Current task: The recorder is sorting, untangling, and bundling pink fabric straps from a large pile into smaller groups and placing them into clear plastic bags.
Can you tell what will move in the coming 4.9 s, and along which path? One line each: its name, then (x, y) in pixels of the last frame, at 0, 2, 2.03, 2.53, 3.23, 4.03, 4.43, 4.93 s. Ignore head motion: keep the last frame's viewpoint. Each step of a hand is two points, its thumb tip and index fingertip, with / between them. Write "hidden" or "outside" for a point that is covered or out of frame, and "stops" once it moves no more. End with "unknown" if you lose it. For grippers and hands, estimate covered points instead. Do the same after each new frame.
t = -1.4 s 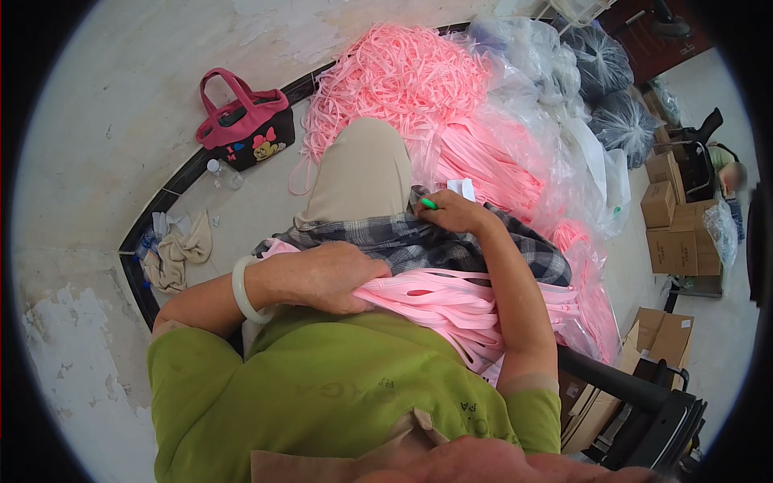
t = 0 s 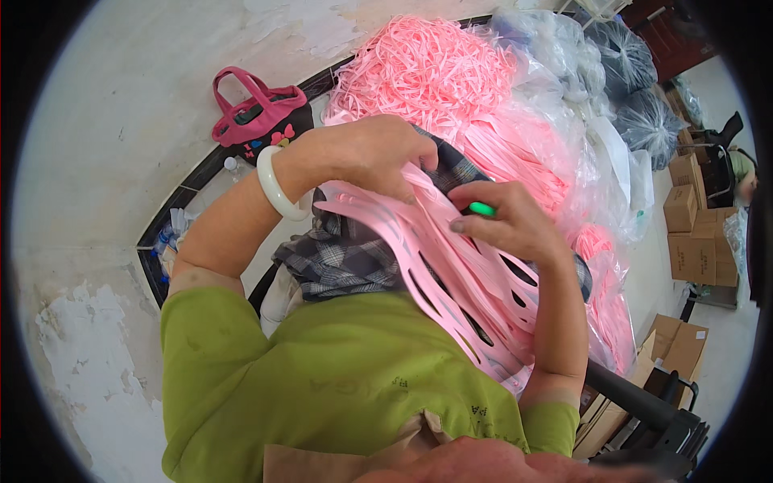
green-handled pick tool: (481, 209) (522, 152) (518, 153) (475, 160) (472, 165) (531, 108) (446, 144) (587, 215)
pink die-cut strap sheet: (453, 268) (426, 229) (425, 228) (432, 239) (427, 244) (434, 240) (449, 255) (451, 245)
left hand: (410, 200)/(428, 174) (397, 132)/(399, 112) (398, 131)/(400, 111) (404, 133)/(407, 124) (404, 138)/(398, 132) (401, 162)/(420, 123) (415, 166)/(419, 113) (364, 129)/(368, 103)
right hand: (463, 213)/(463, 202) (507, 127)/(486, 141) (499, 128)/(478, 140) (438, 153)/(436, 142) (428, 144)/(430, 137) (490, 101)/(482, 95) (416, 148)/(416, 148) (545, 155)/(544, 155)

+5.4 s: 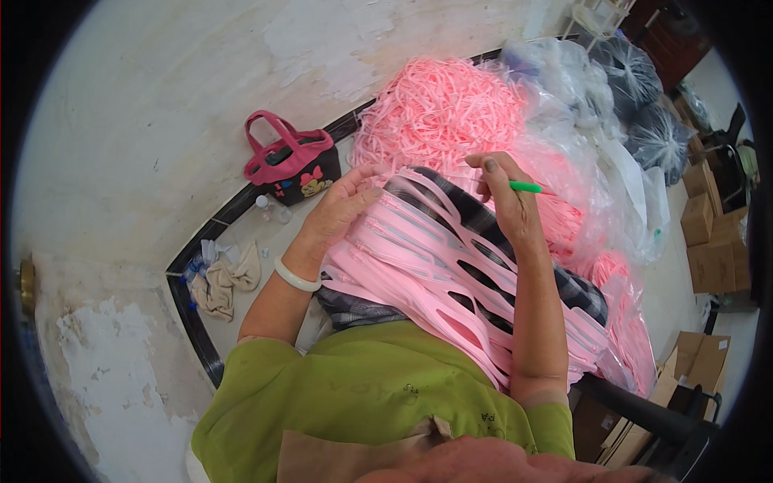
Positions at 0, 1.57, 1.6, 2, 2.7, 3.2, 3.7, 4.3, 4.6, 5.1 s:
green-handled pick tool: (517, 186) (440, 253) (440, 253) (433, 255) (461, 219) (518, 188) (434, 249) (524, 154) (513, 174) (448, 232)
pink die-cut strap sheet: (444, 275) (431, 284) (431, 284) (432, 290) (463, 300) (444, 273) (439, 282) (438, 272) (435, 268) (425, 281)
left hand: (380, 192)/(387, 171) (368, 226)/(372, 182) (370, 224)/(372, 181) (374, 228)/(360, 172) (390, 254)/(396, 197) (388, 202)/(409, 168) (376, 179)/(389, 155) (371, 188)/(380, 174) (369, 208)/(376, 200) (369, 217)/(372, 201)
right hand: (484, 162)/(474, 170) (401, 237)/(393, 235) (399, 238)/(393, 235) (394, 231)/(394, 221) (418, 196)/(420, 190) (482, 163)/(462, 178) (418, 224)/(422, 219) (495, 147)/(491, 150) (482, 153)/(470, 162) (428, 209)/(404, 225)

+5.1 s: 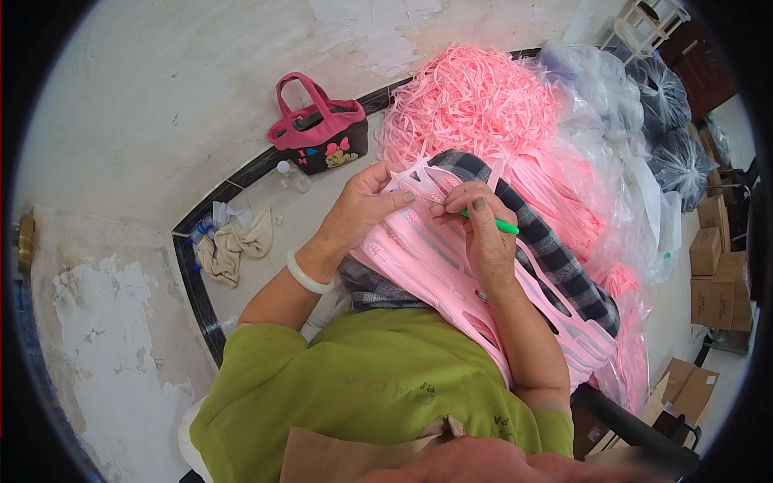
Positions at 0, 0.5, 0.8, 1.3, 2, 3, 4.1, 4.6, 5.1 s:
green-handled pick tool: (493, 222) (491, 233) (484, 240) (581, 189) (673, 298) (485, 250) (466, 268) (467, 266) (480, 256)
pink die-cut strap sheet: (459, 268) (459, 270) (461, 278) (472, 278) (510, 289) (457, 268) (488, 271) (493, 272) (461, 280)
left hand: (410, 194)/(414, 179) (409, 199)/(410, 184) (419, 212)/(416, 197) (433, 221)/(452, 179) (387, 179)/(409, 156) (388, 224)/(398, 188) (400, 230)/(398, 186) (404, 237)/(409, 189) (403, 256)/(414, 208)
right hand: (477, 195)/(448, 208) (458, 208)/(447, 214) (449, 209)/(445, 208) (576, 156)/(542, 177) (652, 252)/(645, 258) (456, 227)/(433, 237) (427, 243)/(427, 241) (426, 241)/(431, 238) (452, 218)/(452, 218)

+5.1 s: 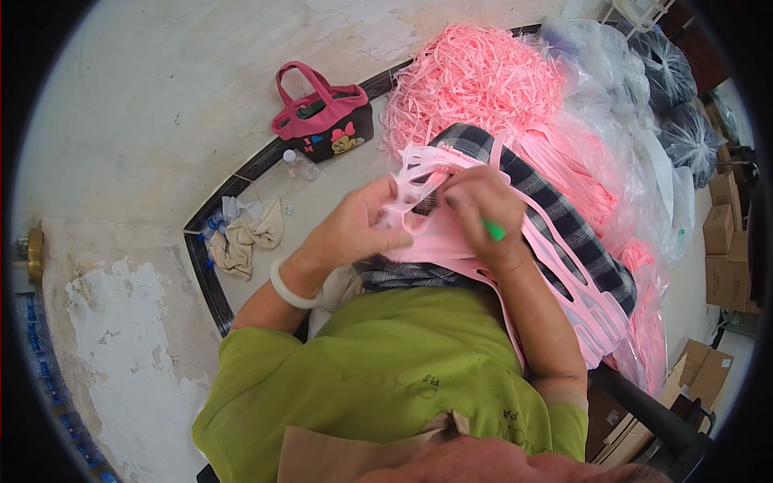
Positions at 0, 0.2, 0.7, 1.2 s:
green-handled pick tool: (492, 228) (513, 214) (542, 174) (476, 196)
pink die-cut strap sheet: (473, 254) (483, 248) (495, 238) (491, 260)
left hand: (412, 231)/(421, 182) (410, 226)/(418, 185) (427, 212)/(451, 169) (458, 194)/(463, 128)
right hand: (460, 190)/(460, 190) (480, 179)/(477, 184) (534, 144)/(506, 159) (459, 176)/(470, 171)

